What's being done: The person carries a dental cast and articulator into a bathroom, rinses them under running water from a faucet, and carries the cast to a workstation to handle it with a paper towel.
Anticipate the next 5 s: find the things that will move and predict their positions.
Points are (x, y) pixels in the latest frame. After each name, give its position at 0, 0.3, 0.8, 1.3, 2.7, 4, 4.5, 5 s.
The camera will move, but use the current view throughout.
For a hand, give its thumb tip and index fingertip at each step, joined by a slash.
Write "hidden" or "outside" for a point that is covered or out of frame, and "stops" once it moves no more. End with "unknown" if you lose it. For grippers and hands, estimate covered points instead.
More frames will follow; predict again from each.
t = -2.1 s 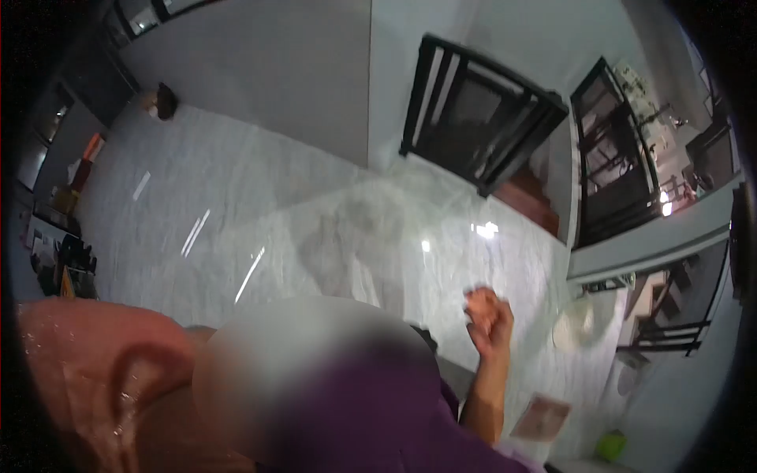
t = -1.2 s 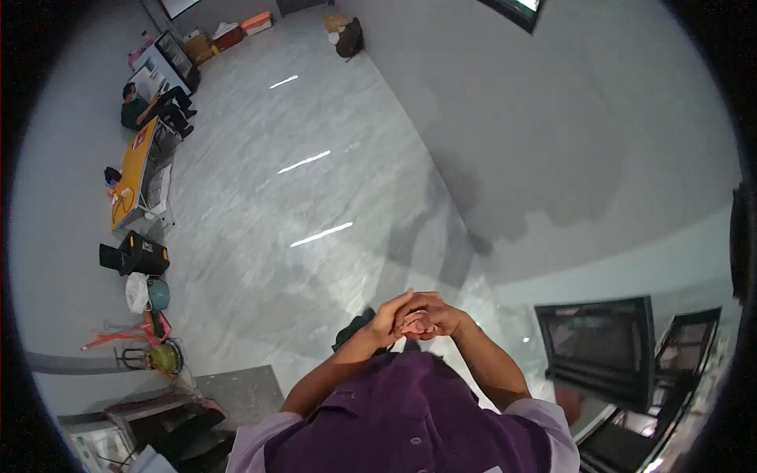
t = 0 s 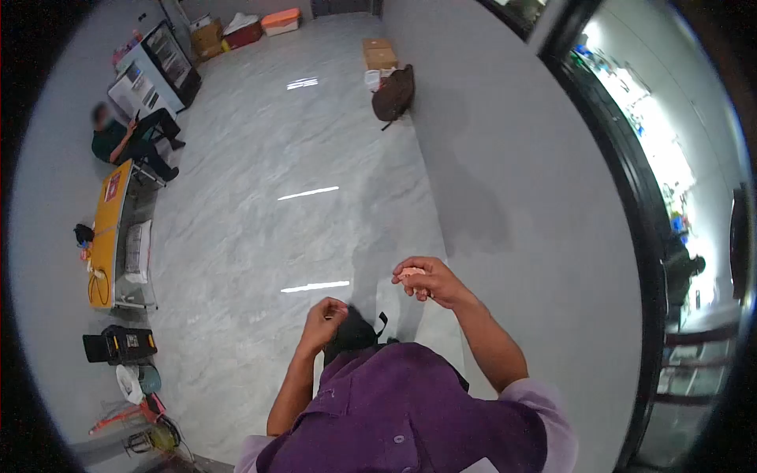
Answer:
pink dental cast: (412, 274) (358, 164) (355, 56) (320, 10) outside hidden hidden outside
dark door with sign: (343, 7) (343, 7) (343, 7) (343, 7) (343, 7) outside stops
left hand: (345, 312)/(344, 310) (314, 184)/(316, 188) (328, 63)/(330, 65) (294, 29)/(296, 28) outside outside stops
right hand: (404, 278)/(397, 273) (351, 160)/(346, 164) (355, 51)/(351, 55) (319, 8)/(317, 12) outside outside outside outside

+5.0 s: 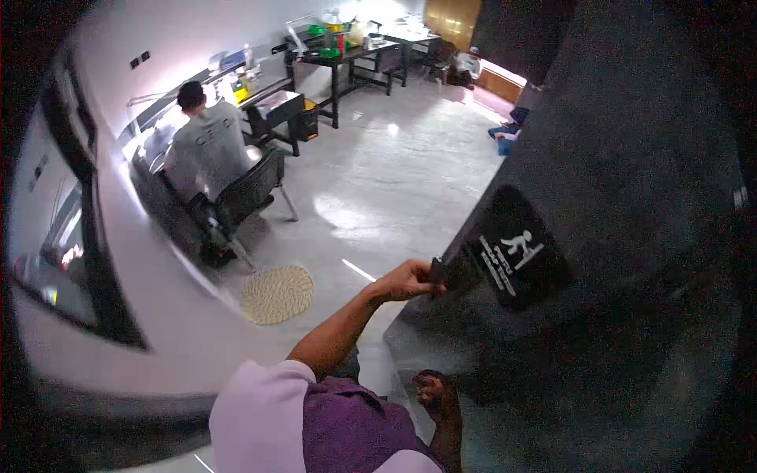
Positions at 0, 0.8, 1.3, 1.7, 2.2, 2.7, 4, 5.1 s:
pink dental cast: (426, 393) (394, 304) (350, 374) (356, 364) (364, 352) (371, 340) (551, 192) (594, 201)
dark door with sign: (580, 296) (434, 345) outside outside outside outside outside hidden
left hand: (440, 290)/(442, 288) (345, 285)/(377, 318) (401, 288)/(406, 299) (420, 279)/(421, 287) (406, 259)/(409, 266) (433, 250)/(439, 257) (544, 173)/(545, 175) (590, 187)/(590, 190)
right hand: (427, 386)/(423, 375) (389, 296)/(401, 302) (354, 367)/(352, 370) (326, 410)/(320, 415) (298, 425)/(294, 431) (371, 336)/(376, 340) (551, 190)/(548, 190) (595, 202)/(595, 202)

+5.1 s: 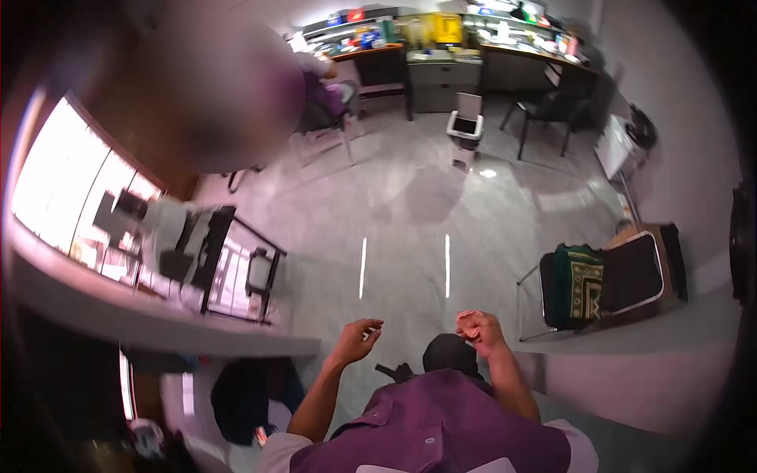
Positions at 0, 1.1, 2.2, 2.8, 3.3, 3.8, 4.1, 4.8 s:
pink dental cast: (468, 325) (545, 135) (537, 45) (529, 42) stops
left hand: (380, 332)/(381, 323) (486, 135)/(488, 136) (499, 65)/(496, 66) (480, 39)/(479, 39) (482, 66)/(482, 68) (506, 81)/(504, 83) (507, 82)/(505, 84) (526, 56)/(527, 58)
right hand: (472, 320)/(462, 316) (546, 133)/(540, 133) (536, 44)/(534, 45) (530, 41)/(527, 41) (525, 47)/(524, 46) (522, 43)/(521, 44) stops

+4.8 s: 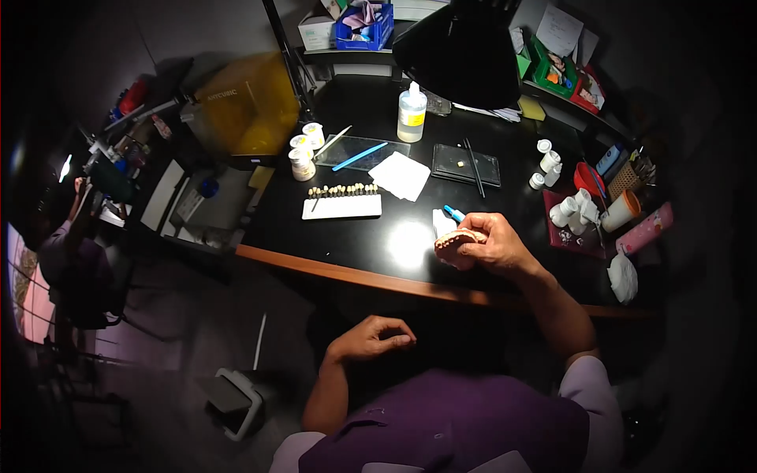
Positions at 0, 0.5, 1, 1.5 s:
pink dental cast: (457, 245) (479, 235) (488, 218) (442, 234)
white paper towel: (444, 223) (465, 224) (474, 237) (468, 223)
left hand: (408, 342)/(414, 340) (478, 233)/(472, 214) (483, 208)/(483, 203) (439, 220)/(436, 218)
right hand: (459, 250)/(459, 242) (484, 234)/(483, 233) (512, 198)/(497, 210) (496, 232)/(489, 227)

